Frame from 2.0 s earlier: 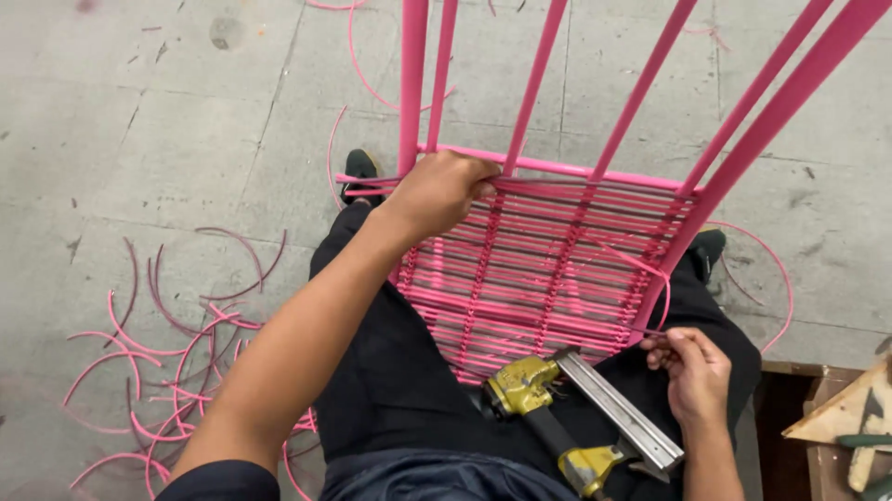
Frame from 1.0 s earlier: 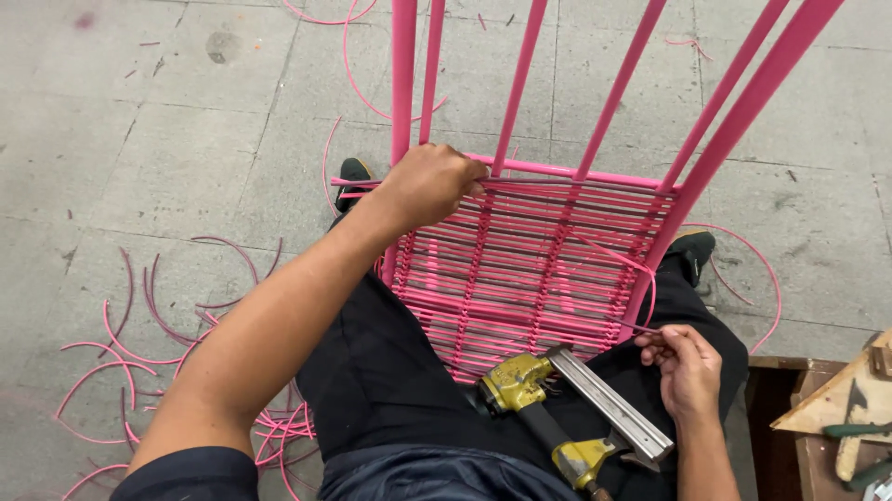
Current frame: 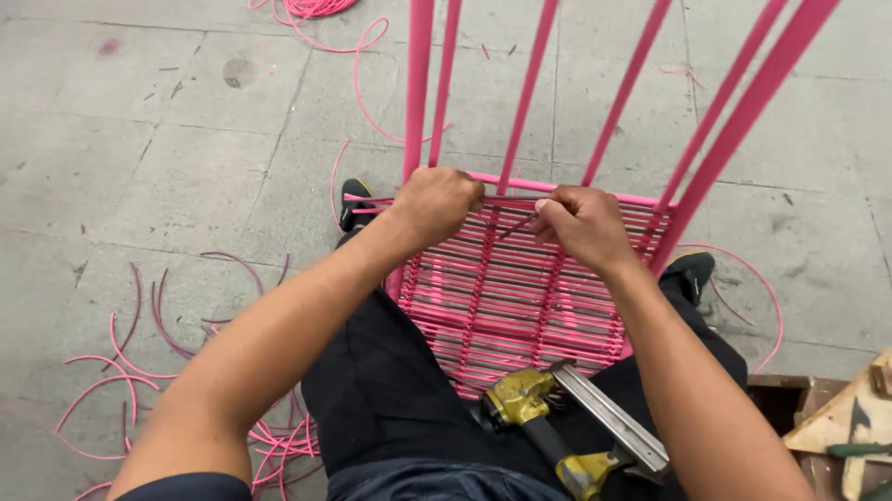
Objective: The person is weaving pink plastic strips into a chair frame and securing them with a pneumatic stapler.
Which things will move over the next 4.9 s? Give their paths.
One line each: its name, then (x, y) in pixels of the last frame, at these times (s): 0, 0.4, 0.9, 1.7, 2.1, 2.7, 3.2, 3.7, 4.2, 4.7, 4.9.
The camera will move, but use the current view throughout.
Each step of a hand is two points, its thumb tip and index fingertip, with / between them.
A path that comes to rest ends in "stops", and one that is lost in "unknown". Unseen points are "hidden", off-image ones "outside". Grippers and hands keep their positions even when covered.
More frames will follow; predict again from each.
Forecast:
bunch of pink and purple weaving strips: (491, 200) (490, 203) (500, 214) (506, 209) (479, 203) (459, 183) (480, 200) (465, 196) (471, 205) (485, 201) (485, 199)
dark purple plastic strip: (524, 223) (524, 226) (527, 228) (524, 224) (522, 224) (521, 210) (519, 267) (500, 231) (487, 226) (494, 210) (494, 210)
left hand: (474, 201)/(471, 201) (461, 206)/(465, 202) (497, 221)/(480, 217) (503, 216)/(475, 221) (435, 203)/(416, 207) (389, 179)/(367, 168) (480, 233)/(484, 216) (464, 238)/(476, 199) (460, 213)/(466, 201) (472, 206)/(488, 197) (475, 203)/(484, 198)
right hand: (540, 204)/(535, 218) (541, 204)/(533, 216) (547, 204)/(540, 217) (547, 202)/(538, 217) (543, 199)/(537, 214) (551, 195)/(542, 207) (534, 269)/(521, 279) (514, 229)/(502, 242) (506, 227)/(496, 240) (510, 209)/(493, 220) (512, 212)/(495, 226)

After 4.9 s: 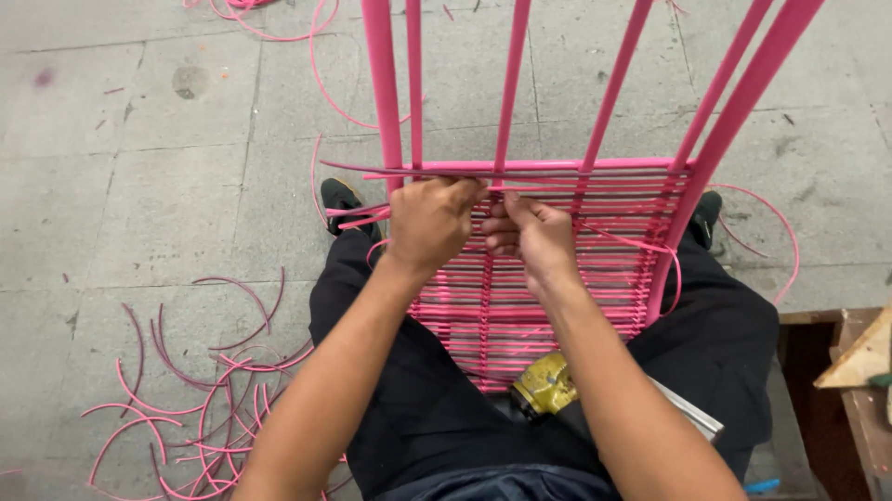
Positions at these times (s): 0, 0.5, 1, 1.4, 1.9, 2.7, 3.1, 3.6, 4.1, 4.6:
yellow pneumatic stapler: (562, 392) (562, 392) (594, 394) (570, 352) (608, 292) (525, 277) (512, 265) (512, 264) (492, 283) (561, 388)
pink woven chair frame: (537, 228) (534, 226) (531, 226) (534, 258) (542, 235) (543, 230) (539, 228) (538, 226) (538, 233) (541, 233)
bunch of pink and purple weaving strips: (485, 185) (486, 178) (480, 178) (491, 227) (494, 193) stops
left hand: (476, 193)/(485, 185) (477, 185)/(479, 181) (483, 184)/(479, 183) (491, 230)/(481, 242) (494, 201)/(491, 205) (497, 196)/(493, 200) stops
right hand: (514, 194)/(498, 211) (518, 283)/(506, 294) (552, 423)/(574, 345) (552, 372)/(565, 328) (568, 324)/(578, 300) (496, 313)/(499, 337) (490, 306)/(494, 310) (492, 307)/(498, 298) (497, 315)/(519, 266) (548, 438)/(536, 353)

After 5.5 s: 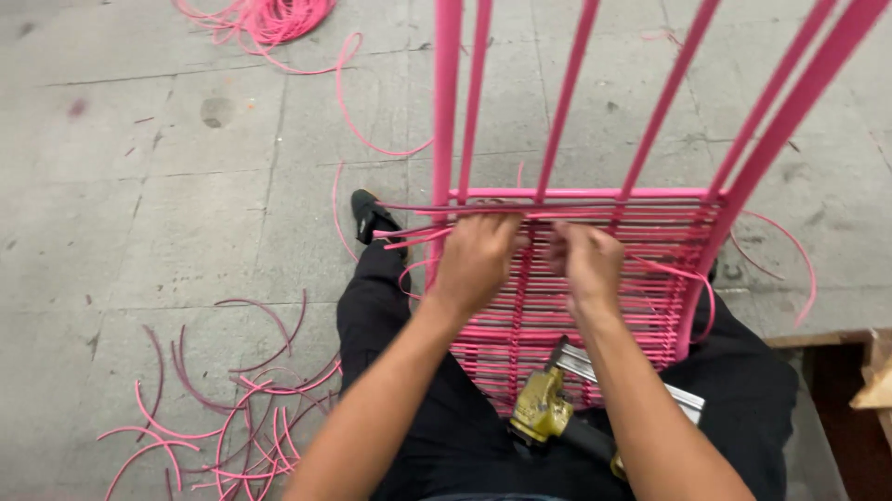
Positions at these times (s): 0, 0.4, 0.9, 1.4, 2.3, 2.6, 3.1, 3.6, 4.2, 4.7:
bunch of pink and purple weaving strips: (519, 214) (482, 226) (484, 222) (476, 218) (469, 213) (467, 214) (461, 210) stops
left hand: (523, 239)/(523, 211) (463, 271)/(467, 259) (465, 262)/(468, 257) (461, 241)/(463, 223) (443, 228)/(440, 210) (443, 222)/(431, 215) (438, 215)/(430, 215) (447, 219)/(423, 215) (449, 206)/(429, 212) (450, 212)/(429, 220)
right hand: (561, 225)/(551, 234) (502, 256)/(495, 260) (492, 257)/(491, 247) (495, 264)/(497, 250) (477, 225)/(479, 220) (473, 223)/(478, 215) (474, 223)/(485, 213) (460, 208)/(467, 210) (489, 271)/(486, 255) (475, 246)/(465, 208)

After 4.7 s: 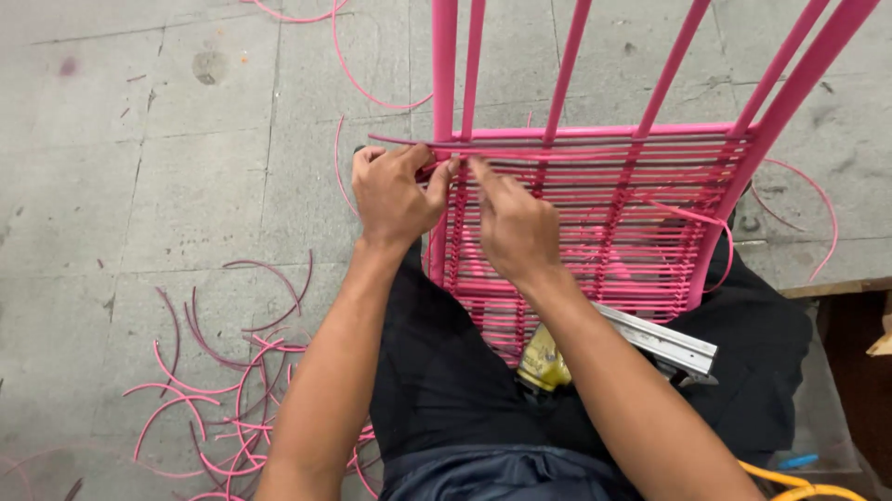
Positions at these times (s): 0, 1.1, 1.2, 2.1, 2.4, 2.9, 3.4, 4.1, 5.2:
yellow pneumatic stapler: (610, 359) (610, 359) (610, 359) (610, 359) (599, 359) (592, 354) (525, 258) (511, 241) (495, 243)
right hand: (482, 199)/(471, 157) (485, 207)/(468, 149) (485, 207)/(469, 152) (553, 305)/(550, 280) (574, 385)/(586, 320) (588, 391)/(587, 314) (491, 285)/(505, 289) (483, 275)/(489, 282) (468, 280)/(481, 256)

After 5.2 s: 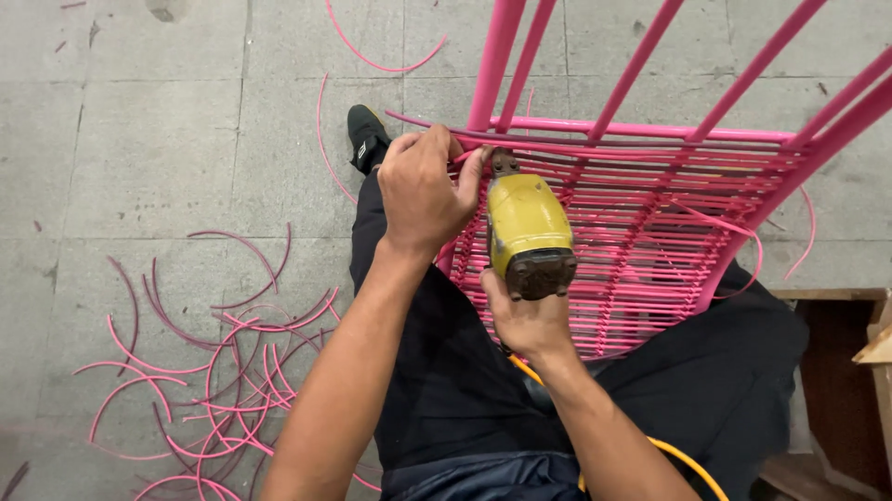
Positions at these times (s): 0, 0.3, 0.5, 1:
yellow pneumatic stapler: (527, 242) (522, 238) (514, 235) (607, 358)
right hand: (484, 277)/(500, 252) (480, 270)/(492, 249) (484, 268)/(499, 245) (586, 390)/(581, 310)

